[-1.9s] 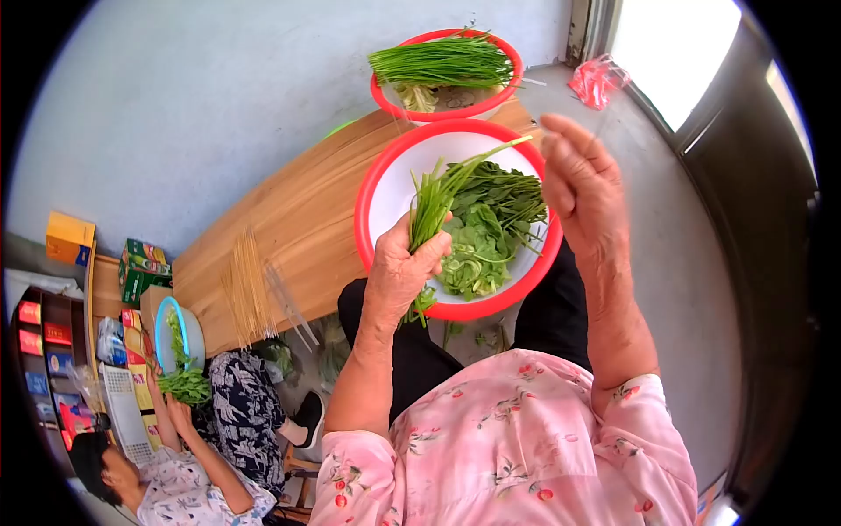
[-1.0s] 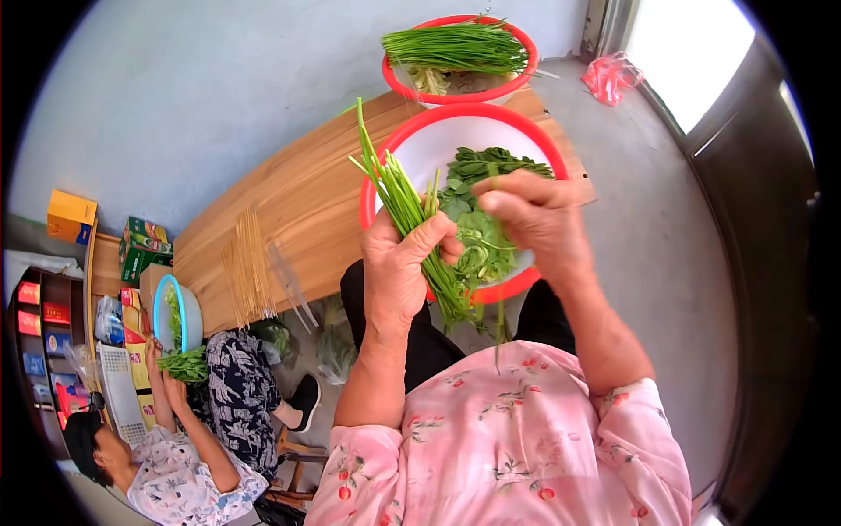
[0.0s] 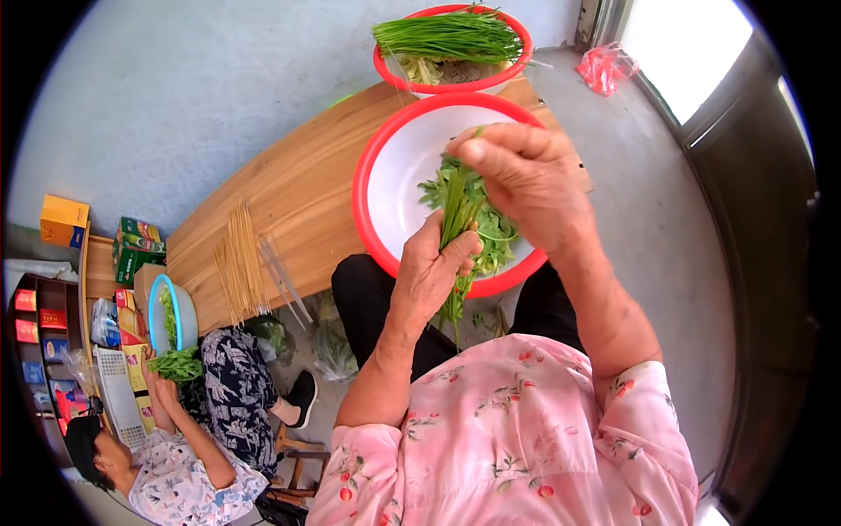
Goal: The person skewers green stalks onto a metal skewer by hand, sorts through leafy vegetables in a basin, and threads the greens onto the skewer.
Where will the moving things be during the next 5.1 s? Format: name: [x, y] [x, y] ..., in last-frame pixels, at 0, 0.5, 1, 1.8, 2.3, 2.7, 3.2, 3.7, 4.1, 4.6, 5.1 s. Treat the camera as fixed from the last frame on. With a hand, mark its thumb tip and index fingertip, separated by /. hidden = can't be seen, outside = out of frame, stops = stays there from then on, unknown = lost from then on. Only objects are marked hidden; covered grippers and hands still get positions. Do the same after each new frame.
bunch of green stalks: [456, 234] [419, 238] [440, 236] [421, 245] [408, 254] [385, 268] [400, 277] [424, 284] [431, 289] stops
thin metal skewer: [480, 161] [474, 164] [468, 168] [471, 208] [462, 240] [482, 270] [584, 219] [568, 244] [561, 271] [560, 273] [556, 260]
single long green stalk: [463, 171] [570, 187] hidden hidden hidden hidden hidden hidden hidden hidden hidden
left hand: [473, 233]/[472, 225] [427, 208]/[433, 204] [458, 219]/[461, 198] [439, 213]/[443, 199] [427, 216]/[428, 213] [378, 223]/[383, 224] [400, 237]/[402, 226] [423, 244]/[432, 239] [427, 248]/[436, 243] [429, 249]/[438, 244] [434, 246]/[443, 237]
right hand: [468, 145]/[462, 146] [592, 139]/[582, 132] [446, 200]/[451, 201] [456, 224]/[451, 226] [445, 252]/[447, 252] [512, 297]/[518, 290] [559, 224]/[552, 228] [498, 242]/[489, 233] [500, 255]/[488, 247] [494, 260]/[483, 249] [499, 247]/[489, 239]

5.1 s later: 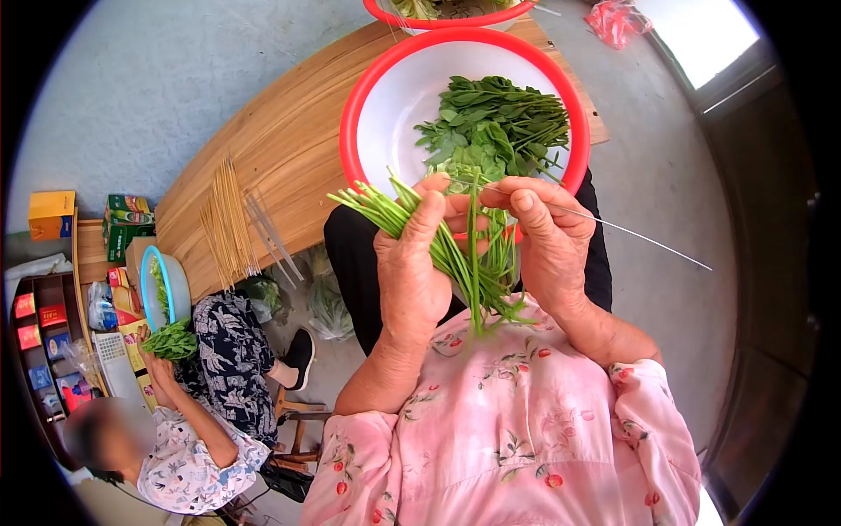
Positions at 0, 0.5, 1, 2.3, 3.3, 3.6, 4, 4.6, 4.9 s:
bunch of green stalks: [436, 247] [446, 252] [443, 252] [446, 248] [452, 249] [451, 249] [451, 248] stops
left hand: [433, 194]/[445, 183] [456, 203]/[456, 189] [441, 202]/[448, 191] [438, 193]/[457, 190] [446, 195]/[449, 188] [445, 195]/[453, 190] [444, 194]/[457, 194] [461, 205]/[470, 205] [438, 190]/[457, 187]
right hand: [516, 197]/[503, 187] [501, 213]/[493, 198] [502, 207]/[490, 200] [510, 197]/[502, 185] [503, 205]/[496, 192] [505, 203]/[495, 191] [506, 204]/[496, 192] [496, 207]/[492, 193] [515, 192]/[507, 181]

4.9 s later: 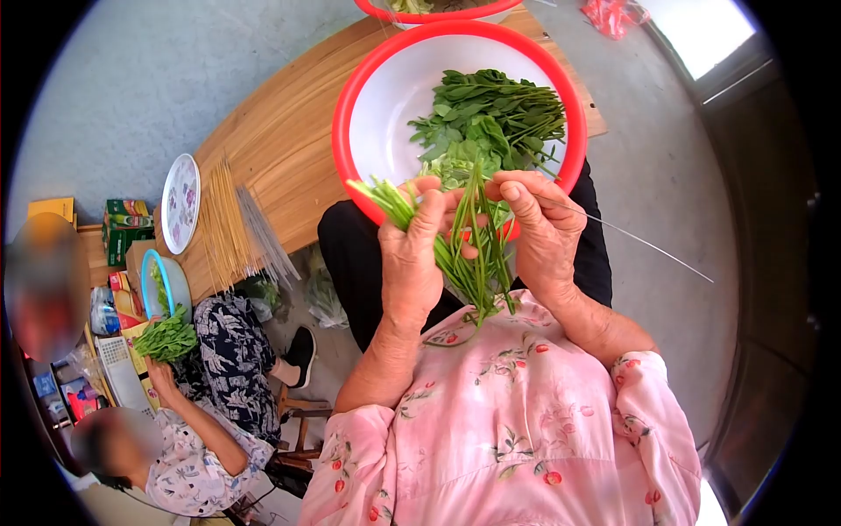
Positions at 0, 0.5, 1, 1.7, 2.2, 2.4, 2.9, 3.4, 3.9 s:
thin metal skewer: [586, 216] [589, 219] [587, 233] [583, 252] [582, 247] [578, 214] [586, 209] [581, 221] [580, 223]
left hand: [428, 190]/[448, 185] [439, 192]/[436, 170] [443, 197]/[454, 177] [447, 196]/[447, 172] [472, 222]/[471, 185] [472, 219]/[470, 177] [385, 186]/[402, 161] [421, 194]/[421, 185] [431, 198]/[427, 189]

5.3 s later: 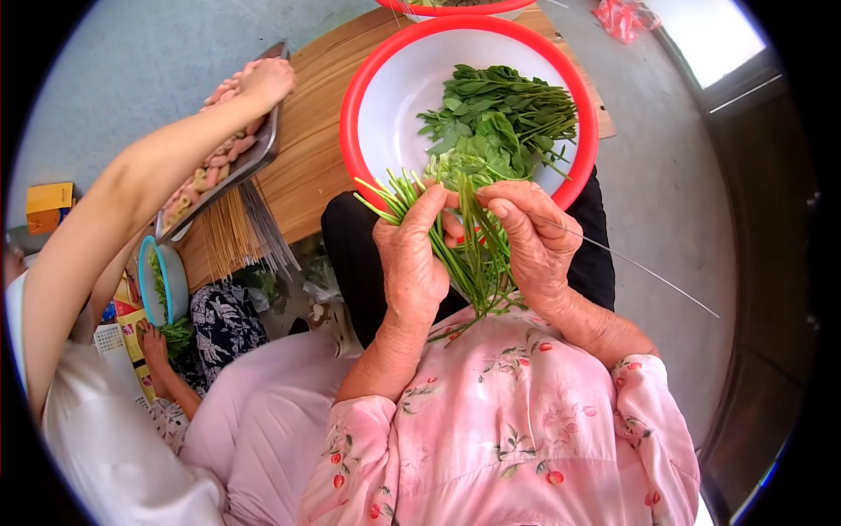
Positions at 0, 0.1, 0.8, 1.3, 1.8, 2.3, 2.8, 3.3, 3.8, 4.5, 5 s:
thin metal skewer: [589, 241] [589, 241] [592, 227] [587, 217] [589, 230] [588, 228] [589, 227] [590, 226] [582, 201] [587, 217] [585, 221]
left hand: [435, 189]/[436, 184] [436, 189]/[437, 184] [450, 197]/[447, 195] [436, 188]/[442, 182] [444, 196]/[442, 195] [444, 196]/[442, 195] [447, 197]/[446, 196] [462, 208]/[461, 198] [466, 203]/[464, 183] [422, 186]/[434, 183] [429, 192]/[442, 185]
right hand: [493, 205]/[492, 192] [493, 206]/[492, 193] [496, 205]/[494, 193] [512, 195]/[504, 183] [497, 207]/[494, 197] [496, 207]/[493, 198] [496, 207]/[493, 198] [492, 202]/[491, 193] [511, 183]/[502, 179] [501, 196]/[497, 186] [493, 199]/[491, 187]

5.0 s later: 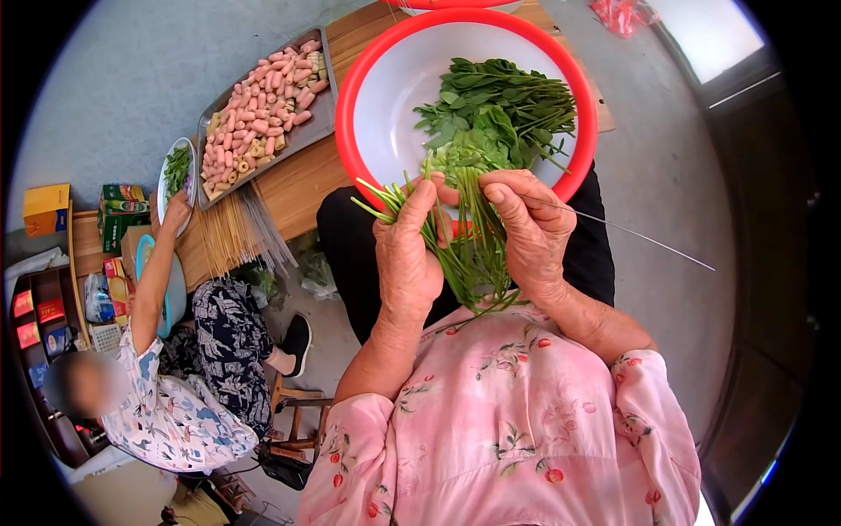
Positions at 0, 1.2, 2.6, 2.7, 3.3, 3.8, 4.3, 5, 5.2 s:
thin metal skewer: [583, 214] [575, 194] [578, 221] [577, 221] [575, 221] [574, 220] [574, 214] [556, 191] [550, 196]
left hand: [423, 185]/[437, 178] [412, 180]/[431, 173] [433, 191]/[433, 191] [432, 190]/[432, 190] [432, 189]/[435, 190] [436, 190]/[436, 188] [447, 197]/[446, 194] [440, 189]/[444, 181] [434, 188]/[441, 184]
right hand: [488, 191]/[487, 180] [502, 173]/[496, 166] [483, 199]/[482, 189] [485, 198]/[484, 189] unknown

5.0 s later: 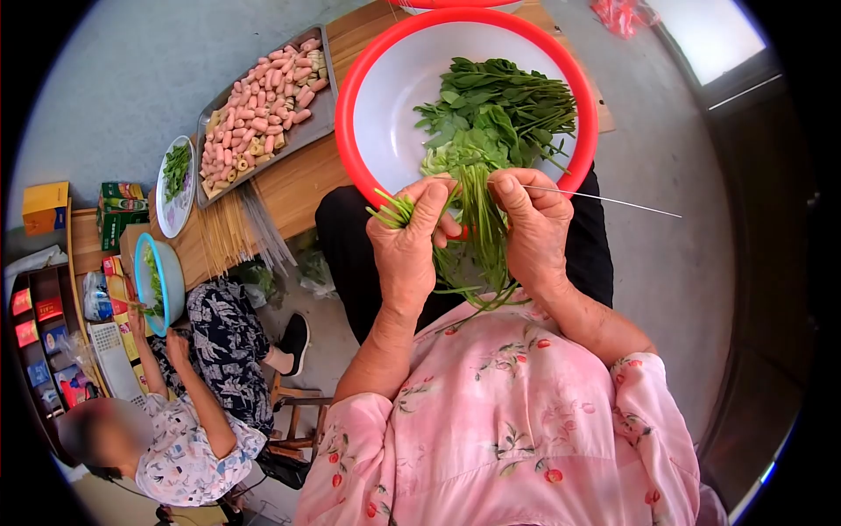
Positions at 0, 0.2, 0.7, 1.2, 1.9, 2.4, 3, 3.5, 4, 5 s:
bunch of green stalks: [452, 242] [453, 243] [449, 246] [436, 261] [450, 242] [448, 242] [449, 248] [449, 262] [451, 295] [425, 301]
thin metal skewer: [559, 191] [553, 196] [550, 203] [552, 205] [545, 187] [547, 198] [546, 209] [557, 211] [573, 246] [545, 247]
left hand: [444, 189]/[447, 181] [438, 187]/[444, 183] [433, 195]/[439, 190] [415, 213]/[420, 205] [435, 195]/[437, 191] [440, 199]/[442, 199] [440, 200]/[444, 201] [424, 214]/[431, 214] [418, 247]/[423, 246] [392, 252]/[399, 252]
right hand: [503, 180]/[495, 179] [493, 186]/[485, 188] [476, 194]/[474, 197] [480, 204]/[475, 207] [469, 210]/[468, 199] [469, 210]/[466, 203] [468, 211]/[467, 204] [466, 229]/[464, 211] [483, 257]/[476, 242] [475, 264]/[468, 248]

